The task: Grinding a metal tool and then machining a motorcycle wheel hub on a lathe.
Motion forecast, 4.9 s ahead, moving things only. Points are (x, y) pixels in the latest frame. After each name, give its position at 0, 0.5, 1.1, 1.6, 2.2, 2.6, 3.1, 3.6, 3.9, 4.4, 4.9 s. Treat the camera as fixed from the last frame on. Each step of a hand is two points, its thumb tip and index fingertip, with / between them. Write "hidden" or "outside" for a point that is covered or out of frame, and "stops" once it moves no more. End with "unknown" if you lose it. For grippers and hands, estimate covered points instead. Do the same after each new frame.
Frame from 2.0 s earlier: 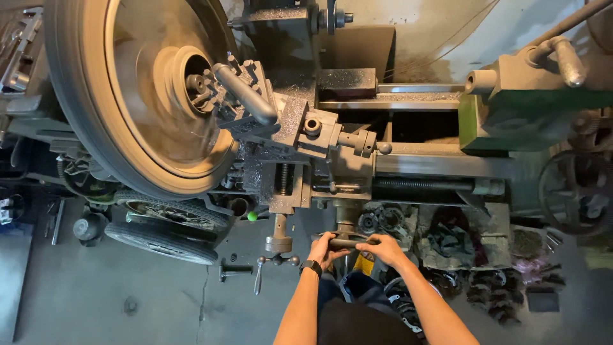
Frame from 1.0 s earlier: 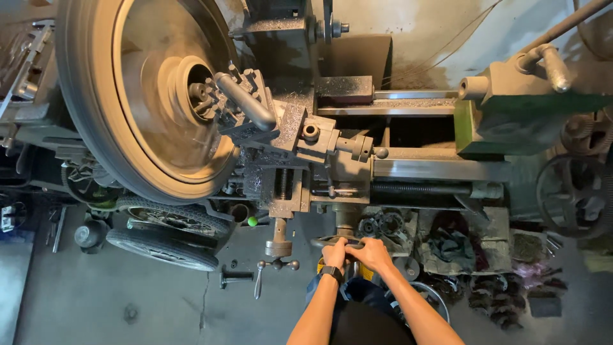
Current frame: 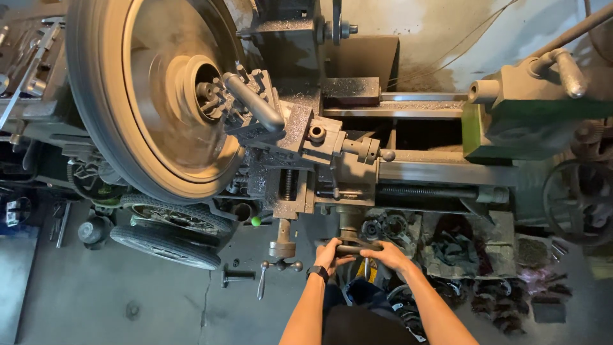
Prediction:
left hand: (346, 240)/(338, 246) (337, 239)/(332, 247) (351, 237)/(342, 249) (351, 241)/(343, 248) (349, 243)/(340, 250) (340, 245)/(334, 251) (337, 239)/(330, 245) (344, 236)/(348, 246) (351, 238)/(353, 248) (353, 243)/(347, 247) (350, 242)/(343, 248)
right hand: (357, 253)/(368, 248) (353, 253)/(370, 253) (346, 252)/(365, 250) (345, 251)/(369, 254) (343, 255)/(369, 255) (363, 259)/(369, 257) (359, 255)/(369, 255) (355, 246)/(371, 244) (352, 248)/(372, 240) (347, 247)/(364, 251) (343, 250)/(363, 252)

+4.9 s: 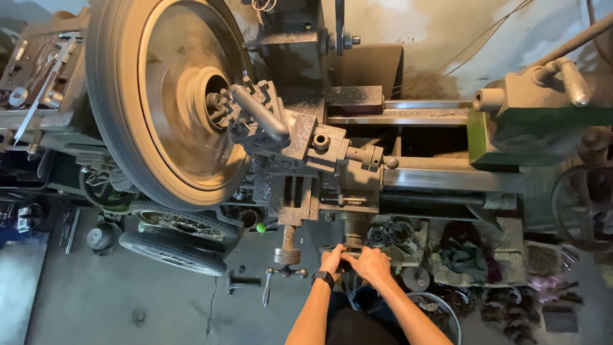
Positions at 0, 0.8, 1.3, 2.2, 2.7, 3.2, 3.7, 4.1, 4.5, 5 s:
metal lathe carriage handwheel: (352, 251) (354, 254) (357, 254) (359, 253) (360, 256) (357, 259) (357, 258) (358, 257) (360, 258) (363, 259)
left hand: (349, 248)/(342, 255) (344, 245)/(335, 251) (345, 244)/(339, 256) (358, 250)/(350, 256) (351, 252)/(345, 258) (347, 252)/(339, 258) (338, 250)/(329, 260) (348, 251)/(335, 262) (352, 253)/(332, 264) (353, 254)/(343, 262)
right hand: (342, 256)/(362, 257) (363, 262)/(376, 257) (359, 261)/(377, 261) (349, 261)/(373, 261) (350, 263)/(372, 262) (368, 265)/(377, 264) (361, 265)/(375, 265) (356, 264)/(373, 265) (353, 262)/(370, 264) (349, 264)/(371, 264)

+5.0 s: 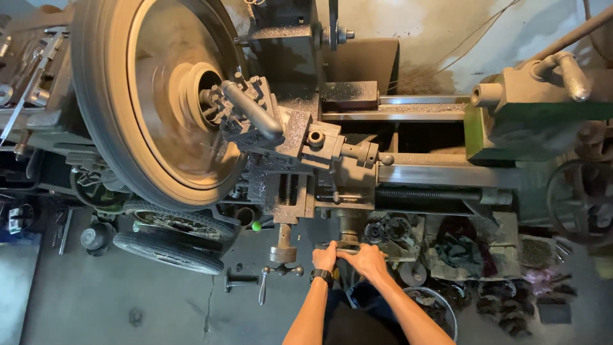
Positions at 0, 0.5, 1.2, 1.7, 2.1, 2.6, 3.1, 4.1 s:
left hand: (339, 244)/(330, 253) (333, 246)/(328, 255) (325, 240)/(309, 248) (339, 239)/(335, 248) (346, 235)/(341, 247) (345, 240)/(340, 246) (346, 239)/(337, 246) (351, 242)/(354, 249)
right hand: (333, 254)/(356, 254) (347, 258)/(361, 246) (352, 253)/(366, 252) (347, 249)/(363, 255) (344, 249)/(363, 257) (340, 249)/(364, 254) (361, 254)/(371, 250) (353, 253)/(368, 261)

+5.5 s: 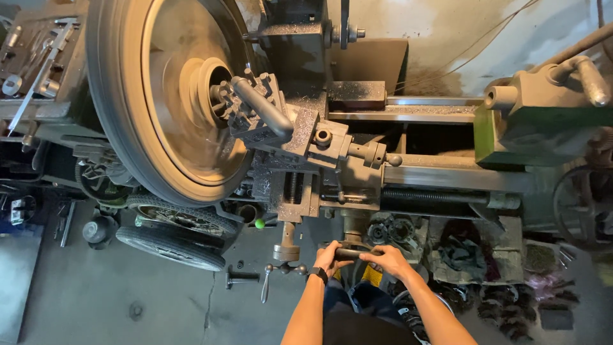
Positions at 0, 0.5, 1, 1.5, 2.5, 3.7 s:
left hand: (345, 243)/(337, 248) (342, 240)/(343, 251) (350, 245)/(350, 250) (348, 246)/(347, 251) (344, 246)/(342, 251) (349, 250)/(351, 253)
right hand: (358, 257)/(368, 258) (353, 253)/(367, 250) (349, 250)/(365, 262) (345, 250)/(359, 260) (365, 259)/(374, 264) (355, 257)/(370, 261)

